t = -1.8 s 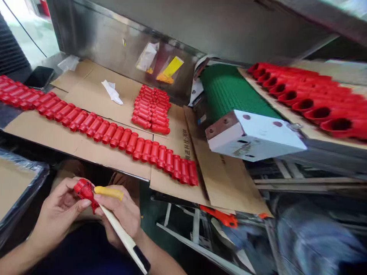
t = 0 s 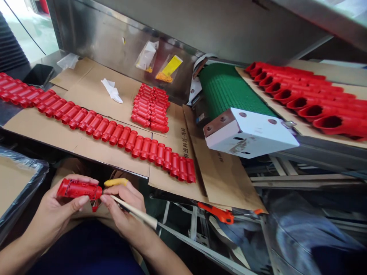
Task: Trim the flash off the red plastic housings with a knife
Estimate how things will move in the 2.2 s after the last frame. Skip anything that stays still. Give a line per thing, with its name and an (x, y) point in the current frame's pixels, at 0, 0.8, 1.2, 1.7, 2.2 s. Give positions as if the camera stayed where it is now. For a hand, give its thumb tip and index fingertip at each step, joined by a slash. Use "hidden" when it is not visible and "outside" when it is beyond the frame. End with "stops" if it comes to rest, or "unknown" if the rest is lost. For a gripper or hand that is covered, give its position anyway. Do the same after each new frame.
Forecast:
cream-handled trimming knife: (133, 210) (130, 232) (122, 248) (125, 236) (125, 238)
left hand: (89, 195)/(87, 181) (85, 192)/(81, 183) (87, 184)/(81, 189) (89, 196)/(78, 189) (87, 196)/(78, 188)
right hand: (103, 196)/(103, 195) (105, 207)/(100, 198) (98, 219)/(89, 213) (104, 208)/(99, 193) (104, 209)/(100, 193)

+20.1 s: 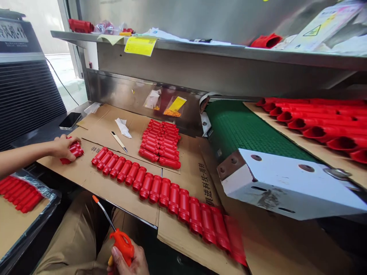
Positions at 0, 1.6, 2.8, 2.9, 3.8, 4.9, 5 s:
orange air blow gun: hidden (39, 236) outside (32, 253) (80, 233) (93, 244) (95, 245)
bunch of red plastic housings: (72, 151) hidden hidden outside (0, 230) hidden hidden

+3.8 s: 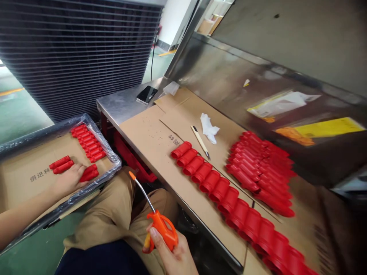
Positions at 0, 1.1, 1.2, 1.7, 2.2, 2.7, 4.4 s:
orange air blow gun: (163, 228) (162, 238) (163, 239) (165, 245) (168, 250) outside (139, 232)
bunch of red plastic housings: (192, 163) (192, 163) (192, 163) (181, 158) (171, 154) (174, 153) hidden
right hand: (150, 226)/(146, 250) (150, 232)/(149, 229) unknown

